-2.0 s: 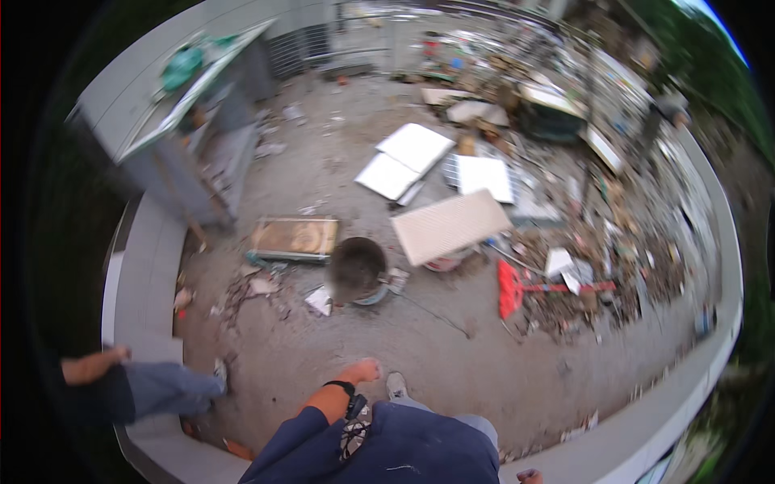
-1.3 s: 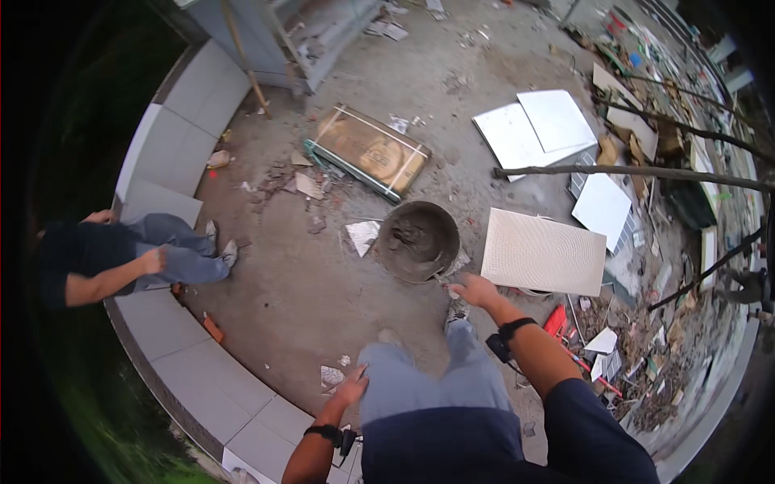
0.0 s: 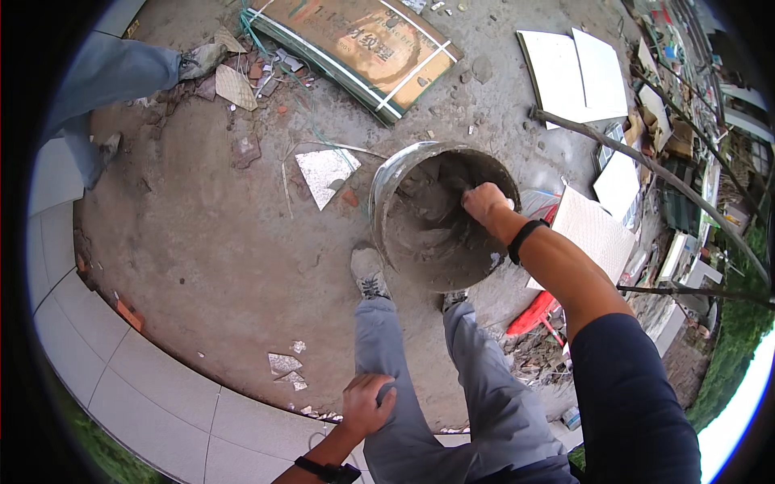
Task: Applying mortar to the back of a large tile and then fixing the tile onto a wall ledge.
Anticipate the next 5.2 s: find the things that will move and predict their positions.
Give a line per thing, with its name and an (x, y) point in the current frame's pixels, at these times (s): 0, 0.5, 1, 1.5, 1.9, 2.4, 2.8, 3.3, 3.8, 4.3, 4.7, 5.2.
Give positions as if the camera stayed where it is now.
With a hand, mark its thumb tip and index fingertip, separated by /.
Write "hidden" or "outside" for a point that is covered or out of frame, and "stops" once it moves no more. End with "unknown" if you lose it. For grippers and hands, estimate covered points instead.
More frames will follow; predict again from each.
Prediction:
red-handled steel trowel: (458, 184) (441, 222) (431, 216) (497, 260) (610, 296) (565, 259) (518, 217) (465, 197) (430, 222) (453, 226) (605, 306) (555, 282)
left hand: (394, 391)/(391, 381) (399, 387)/(395, 377) (417, 388)/(412, 380) (434, 388)/(427, 382) (432, 386)/(426, 381) (431, 385)/(425, 380) (425, 386)/(419, 380) (401, 390)/(398, 383) (395, 387)/(394, 378) (422, 391)/(417, 384) (434, 386)/(428, 381) (396, 384)/(393, 373)
right hand: (477, 206)/(477, 205) (465, 240)/(462, 233) (453, 251)/(453, 239) (525, 309)/(527, 290) (614, 340)/(622, 331) (592, 316)/(599, 305) (543, 256)/(535, 246) (480, 222)/(480, 218) (440, 246)/(444, 245) (479, 279)/(481, 262) (611, 349)/(617, 336) (566, 339)/(567, 328)

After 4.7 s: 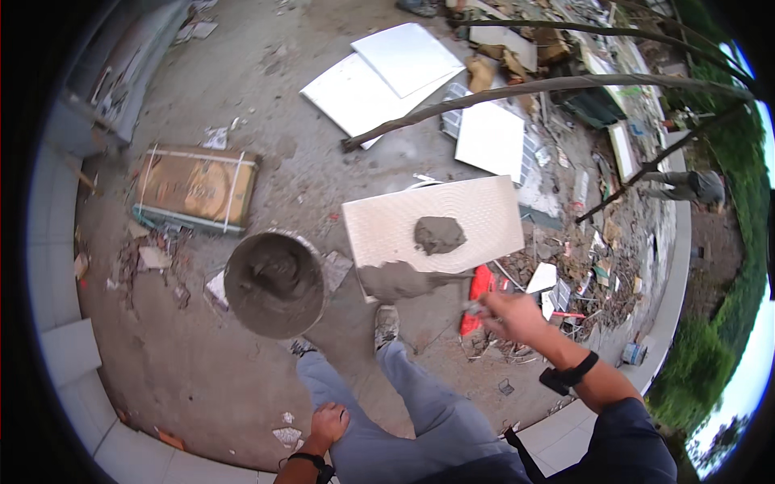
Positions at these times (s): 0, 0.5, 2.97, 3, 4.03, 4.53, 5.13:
red-handled steel trowel: (436, 284) (350, 297) (308, 328) (311, 332) (462, 384) (508, 435) hidden
left hand: (347, 415)/(343, 412) (327, 422)/(323, 415) (297, 448)/(296, 441) (293, 446)/(293, 440) (288, 423)/(288, 415) (309, 407)/(303, 393) (307, 442)/(306, 431)
right hand: (479, 321)/(481, 303) (403, 338)/(403, 326) (339, 351)/(341, 339) (345, 356)/(346, 343) (465, 405)/(465, 403) (506, 448)/(500, 446) (501, 450)/(496, 445)

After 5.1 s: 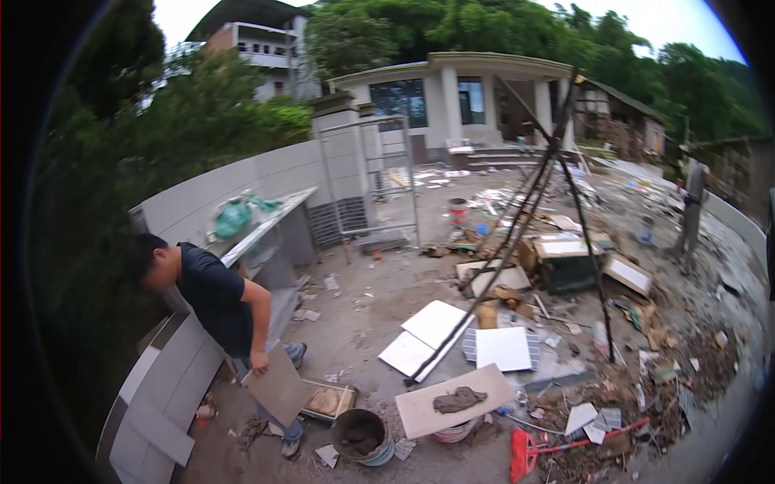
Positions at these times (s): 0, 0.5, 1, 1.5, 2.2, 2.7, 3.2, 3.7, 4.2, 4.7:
red-handled steel trowel: hidden hidden hidden outside outside (522, 443) (448, 414) (380, 422) (360, 451) (376, 442)
right hand: outside (552, 463)/(559, 462) outside outside outside (527, 455)/(536, 461) (467, 424)/(474, 421) (395, 422)/(397, 419) (369, 445)/(376, 445) (383, 446)/(384, 446)

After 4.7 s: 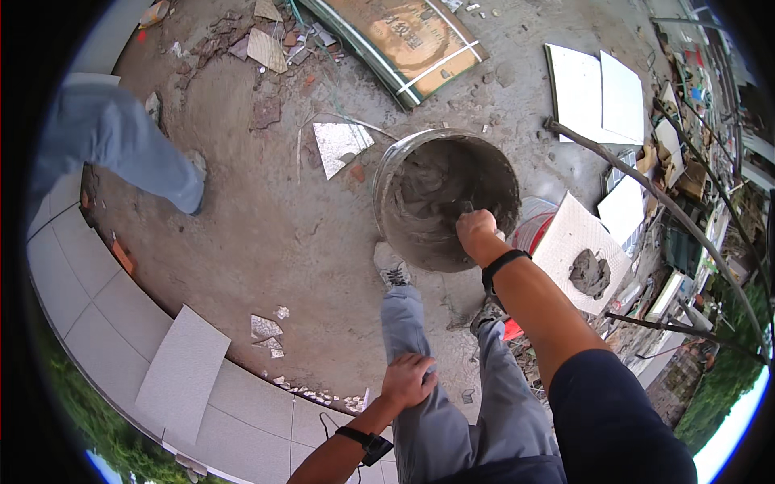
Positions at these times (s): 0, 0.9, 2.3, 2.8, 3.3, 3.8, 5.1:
red-handled steel trowel: (460, 211) (494, 275) (552, 316) (566, 290) (576, 288) (587, 286) (579, 329)
left hand: (434, 374)/(431, 363) (440, 380)/(434, 372) (369, 361)/(362, 351) (425, 362)/(417, 352) (365, 342)/(359, 333) (413, 345)/(406, 332) (472, 354)/(464, 349)
right hand: (468, 237)/(467, 232) (540, 322)/(543, 307) (549, 368)/(553, 358) (561, 318)/(547, 324) (569, 304)/(556, 308) (575, 308)/(576, 310) (569, 347)/(566, 347)

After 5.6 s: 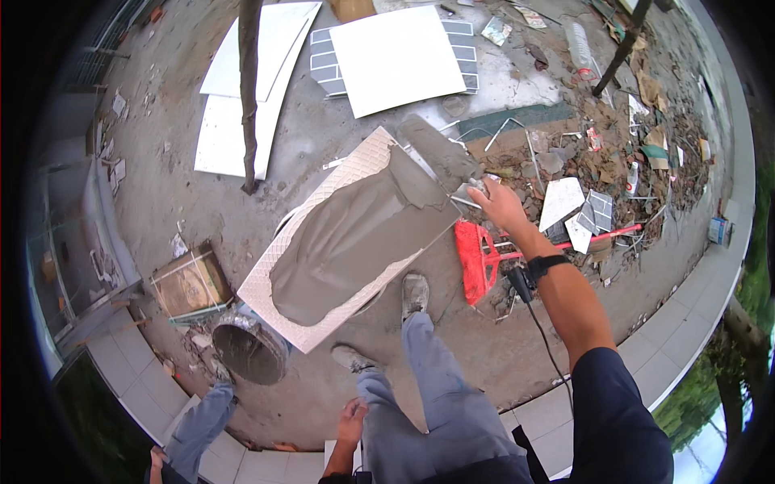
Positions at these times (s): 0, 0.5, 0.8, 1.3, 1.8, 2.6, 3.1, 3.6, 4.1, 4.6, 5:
red-handled steel trowel: (446, 162) (445, 293) (440, 214) (378, 285) (421, 237) (355, 315) (365, 287) (370, 335) (323, 296) (335, 350) (294, 313)
left hand: (364, 404)/(364, 398) (375, 402)/(376, 395) (376, 413)/(376, 407) (378, 419)/(377, 414) (382, 409)/(380, 403) (369, 415)/(369, 410) (358, 420)/(358, 415) (364, 421)/(365, 416) (372, 420)/(373, 416) stops
right hand: (469, 194)/(485, 194) (483, 312)/(487, 304) (469, 263)/(473, 257) (427, 304)/(428, 295) (450, 284)/(456, 278) (392, 336)/(396, 329) (390, 327)/(398, 328) (406, 351)/(410, 344) (356, 330)/(368, 326) (369, 364)/(373, 356) (325, 343)/(331, 332)

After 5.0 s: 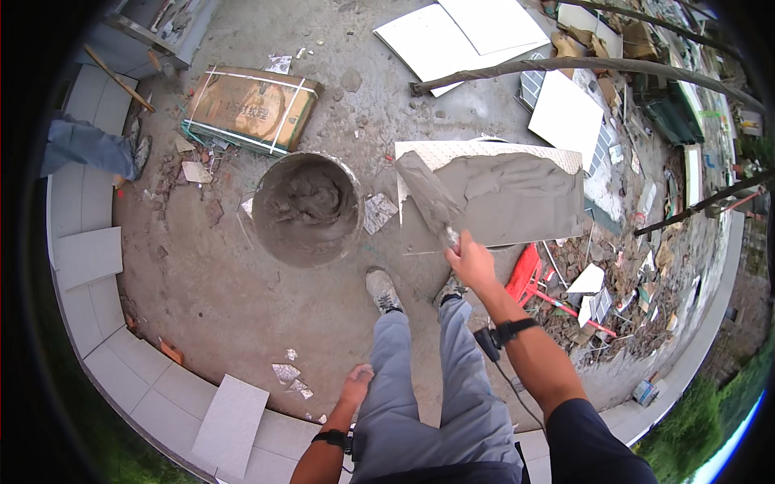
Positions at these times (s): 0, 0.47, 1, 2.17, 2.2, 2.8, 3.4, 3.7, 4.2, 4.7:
red-handled steel trowel: (434, 207) (425, 243) (439, 217) (577, 203) (579, 198) (576, 139) (519, 159) (482, 157) (505, 156) (422, 157)
left hand: (370, 372)/(370, 368) (370, 376)/(370, 370) (373, 373)/(372, 368) (448, 326)/(443, 321) (454, 322)/(448, 317) (446, 335)/(437, 332) (407, 347)/(402, 344) (391, 354)/(388, 349) (389, 361)/(388, 356) (355, 369)/(355, 365)
right hand: (444, 255)/(458, 249) (451, 288)/(461, 281) (454, 239)/(447, 260) (588, 236)/(596, 239) (594, 228)/(601, 232) (593, 170)/(599, 170) (556, 168)/(562, 159) (525, 165)/(536, 160) (531, 180)/(538, 196) (441, 183)/(449, 203)

